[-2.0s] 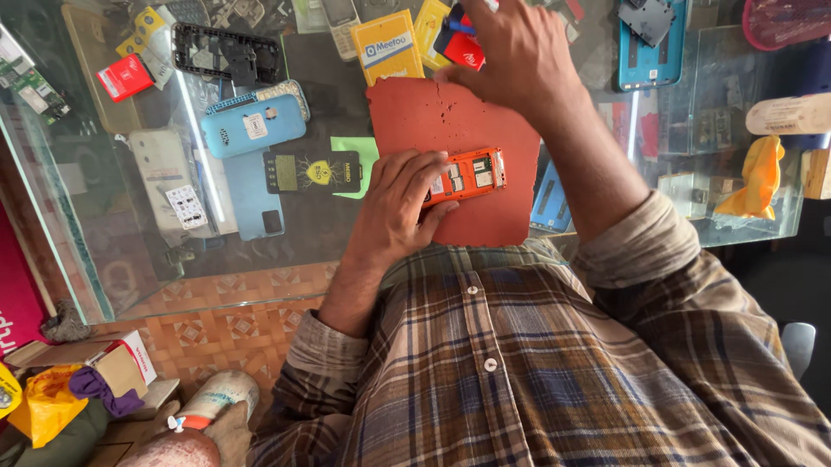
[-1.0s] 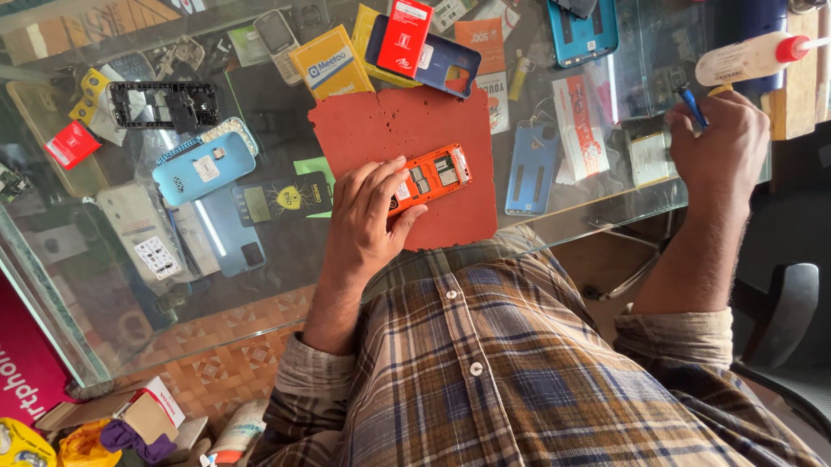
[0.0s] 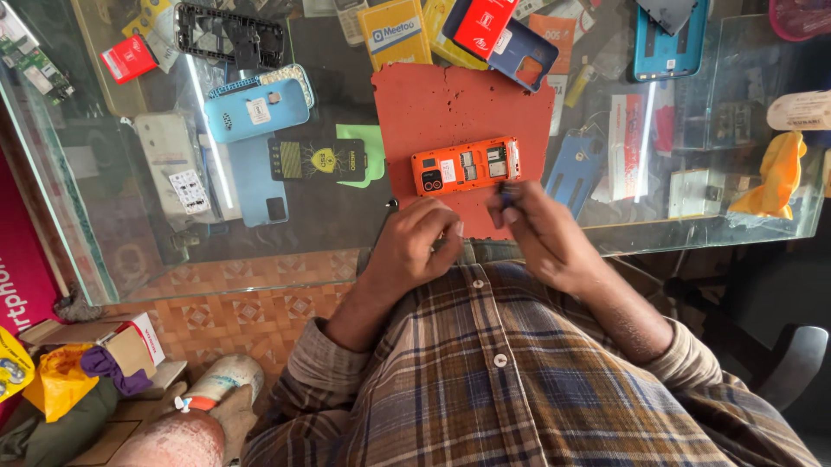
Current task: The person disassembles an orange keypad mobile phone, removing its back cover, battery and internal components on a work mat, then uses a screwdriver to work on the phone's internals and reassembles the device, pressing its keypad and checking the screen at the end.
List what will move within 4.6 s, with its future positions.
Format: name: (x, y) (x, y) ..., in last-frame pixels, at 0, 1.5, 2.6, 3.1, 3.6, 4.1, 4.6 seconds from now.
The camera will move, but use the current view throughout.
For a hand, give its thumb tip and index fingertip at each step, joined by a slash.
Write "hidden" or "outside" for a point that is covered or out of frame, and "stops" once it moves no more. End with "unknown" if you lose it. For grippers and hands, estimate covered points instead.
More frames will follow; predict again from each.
blue screwdriver: (506, 197) (473, 211) (444, 199) (445, 202) (440, 197) (439, 197) (431, 199)
left hand: (459, 224)/(453, 222) (450, 212)/(439, 201) (419, 214)/(429, 192) (429, 196)/(420, 148) (441, 192)/(403, 149) stops
right hand: (503, 211)/(495, 198) (468, 213)/(484, 212) (464, 202)/(443, 200) (431, 207)/(444, 198) (434, 203)/(442, 183) (439, 202)/(436, 186) (435, 211)/(433, 198)

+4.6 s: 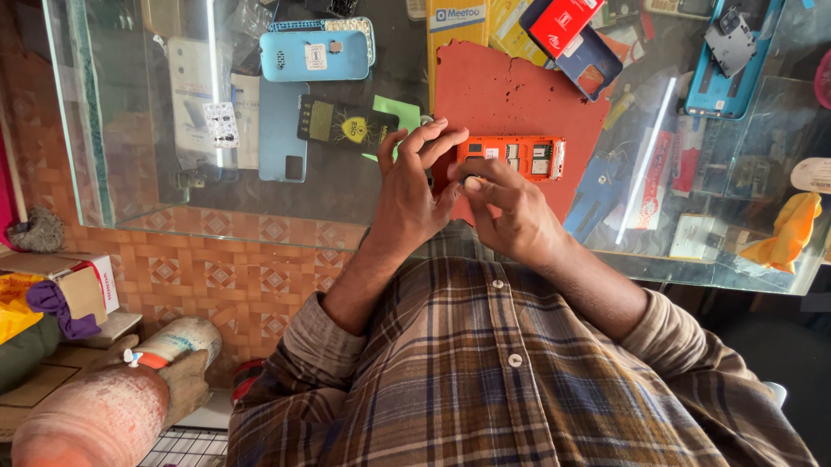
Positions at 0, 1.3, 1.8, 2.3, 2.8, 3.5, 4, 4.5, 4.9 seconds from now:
orange keypad phone: (510, 157) (500, 155) stops
blue screwdriver: (466, 183) (745, 223) (746, 242) (759, 229) (753, 209) (528, 221) (571, 211) (560, 222) (553, 218)
left hand: (462, 178)/(444, 129) (465, 179)/(450, 127) (458, 173)/(440, 124) (457, 172)/(439, 122) (458, 178)/(444, 126) (500, 228)/(510, 214) (512, 212)/(511, 200) stops
right hand: (463, 197)/(473, 180) (733, 210)/(735, 215) (735, 238)/(736, 233) (747, 230)/(750, 222) (745, 204)/(752, 212) (509, 220)/(526, 221) (552, 211)/(596, 191) (543, 226)/(601, 240) (538, 222)/(585, 233)

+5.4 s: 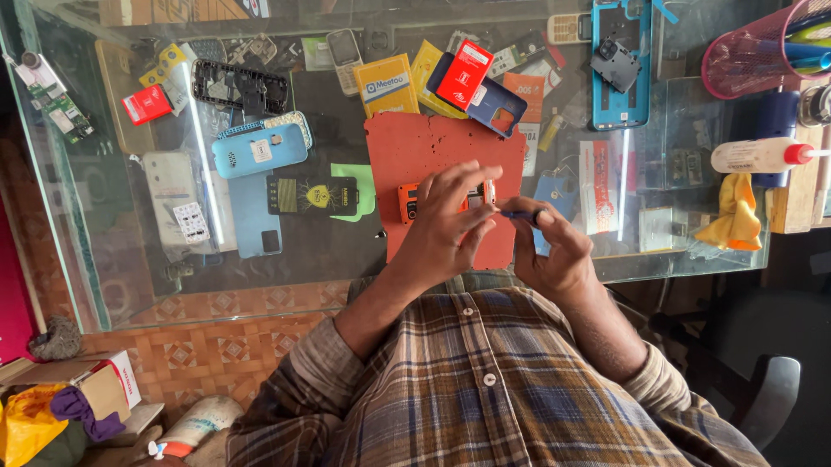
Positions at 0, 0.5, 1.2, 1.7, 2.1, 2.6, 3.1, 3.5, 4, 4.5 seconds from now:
orange keypad phone: (444, 198) (447, 198) (447, 195) (448, 196) (449, 196) (453, 195) (457, 198) (464, 197) (463, 197) (452, 199)
blue screwdriver: (519, 214) (520, 210) (517, 207) (512, 202) (509, 196) (526, 199) (536, 200) (545, 199) (545, 199) (502, 187)
left hand: (488, 224)/(494, 211) (477, 218)/(496, 211) (489, 214)/(491, 195) (488, 214)/(489, 198) (484, 217)/(485, 203) (488, 219)/(491, 193) (457, 221)/(464, 199) (463, 223)/(472, 199) (464, 222)/(471, 199) (431, 221)/(436, 159)
right hand: (516, 216)/(545, 214) (520, 215)/(546, 209) (500, 211)/(538, 209) (500, 211)/(537, 200) (491, 218)/(525, 200) (498, 200)/(541, 188) (512, 211)/(548, 205) (520, 212)/(559, 202) (519, 207)/(557, 203) (479, 218)/(489, 160)

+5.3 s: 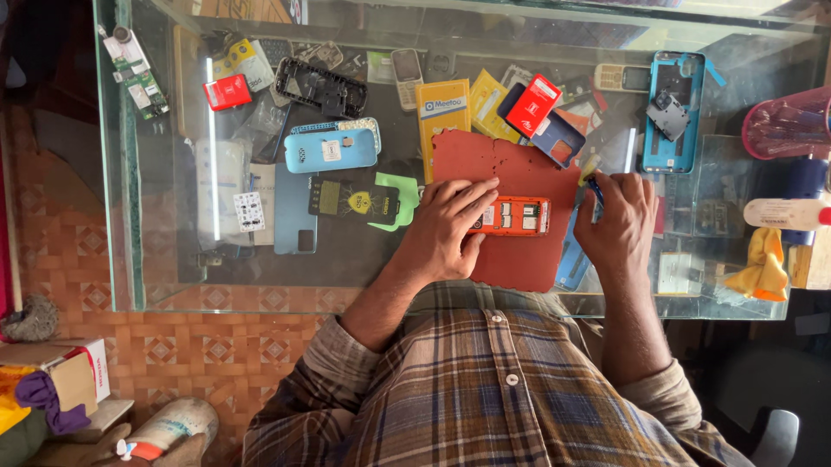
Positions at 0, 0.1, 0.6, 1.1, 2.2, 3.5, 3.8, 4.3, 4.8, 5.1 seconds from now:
orange keypad phone: (503, 215) (503, 215) (511, 217) (517, 214) (518, 219) (523, 223) (525, 223) (497, 223) (468, 217) (464, 210)
blue screwdriver: (596, 192) (600, 190) (634, 178) stops
left hand: (476, 239)/(491, 194) (477, 238)/(492, 193) (488, 237)/(504, 191) (494, 235)/(509, 188) (515, 253)/(510, 204) (532, 262)/(514, 206) (525, 257)/(512, 204) (472, 231)/(464, 191) (448, 193)/(480, 183) (439, 184)/(481, 187)
right hand: (589, 191)/(593, 168) (588, 180)/(596, 159) outside outside/(587, 10) (554, 221)/(561, 212) (535, 220)/(540, 206) (531, 228)/(527, 215) (622, 215)/(627, 198) (514, 111)/(560, 47) (525, 100)/(543, 83)

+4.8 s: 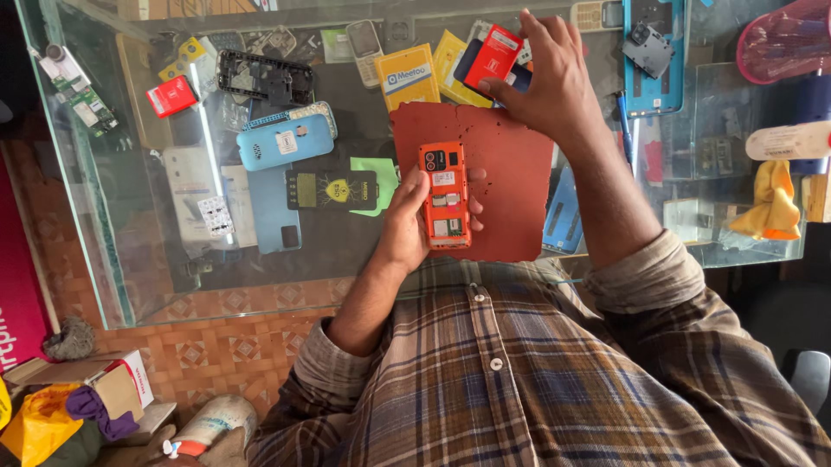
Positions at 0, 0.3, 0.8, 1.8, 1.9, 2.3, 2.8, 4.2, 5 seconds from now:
orange keypad phone: (445, 195) (442, 188) (452, 183) (451, 188) (445, 184) (478, 188) (490, 212) (512, 205) (517, 198)
red phone battery: (493, 60) (493, 71) (479, 173) (457, 200) (448, 198) (478, 204) hidden hidden hidden
dark blue phone back cover: (509, 78) (507, 96) (513, 76) (512, 77) (517, 76) (502, 228) (490, 214) (512, 207) hidden
left hand: (419, 173)/(454, 158) (411, 165)/(457, 162) (419, 167)/(462, 162) (444, 165)/(463, 161) (423, 161)/(457, 158) (459, 188)/(491, 169) (490, 215)/(504, 197) (475, 205)/(515, 209) (468, 219)/(487, 180)
right hand: (480, 75)/outside (490, 61)/(507, 39) (496, 162)/(499, 139) (529, 130)/(528, 93) (548, 114)/(545, 96) (524, 203)/(521, 192) (517, 179)/(499, 177) (555, 183)/(525, 159) (538, 175)/(544, 160)

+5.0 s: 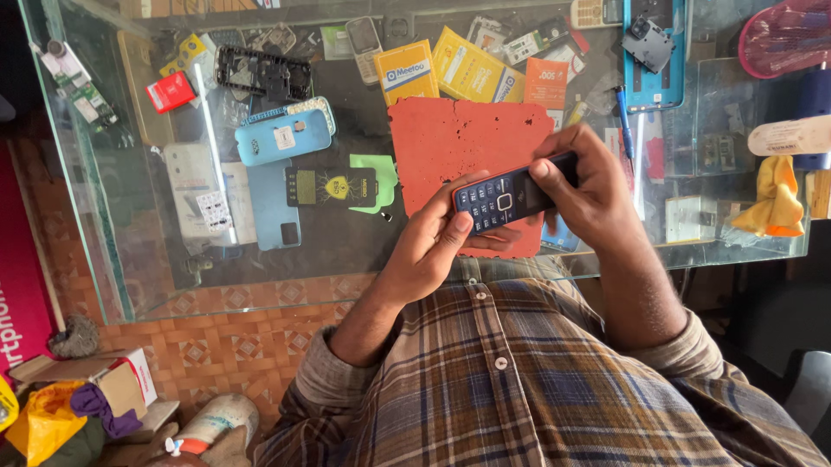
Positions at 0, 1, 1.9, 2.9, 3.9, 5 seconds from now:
orange keypad phone: (515, 193) (499, 142) (492, 170) (494, 177) (488, 171) (489, 155)
left hand: (466, 214)/(485, 175) (449, 185)/(448, 169) (458, 186)/(442, 163) (491, 181)/(497, 157) (447, 166)/(445, 124) (470, 179)/(468, 141)
right hand: (537, 170)/(543, 156) (502, 164)/(498, 116) (492, 184)/(493, 144) (490, 190)/(487, 157) (495, 185)/(495, 145) (490, 162)/(490, 124)

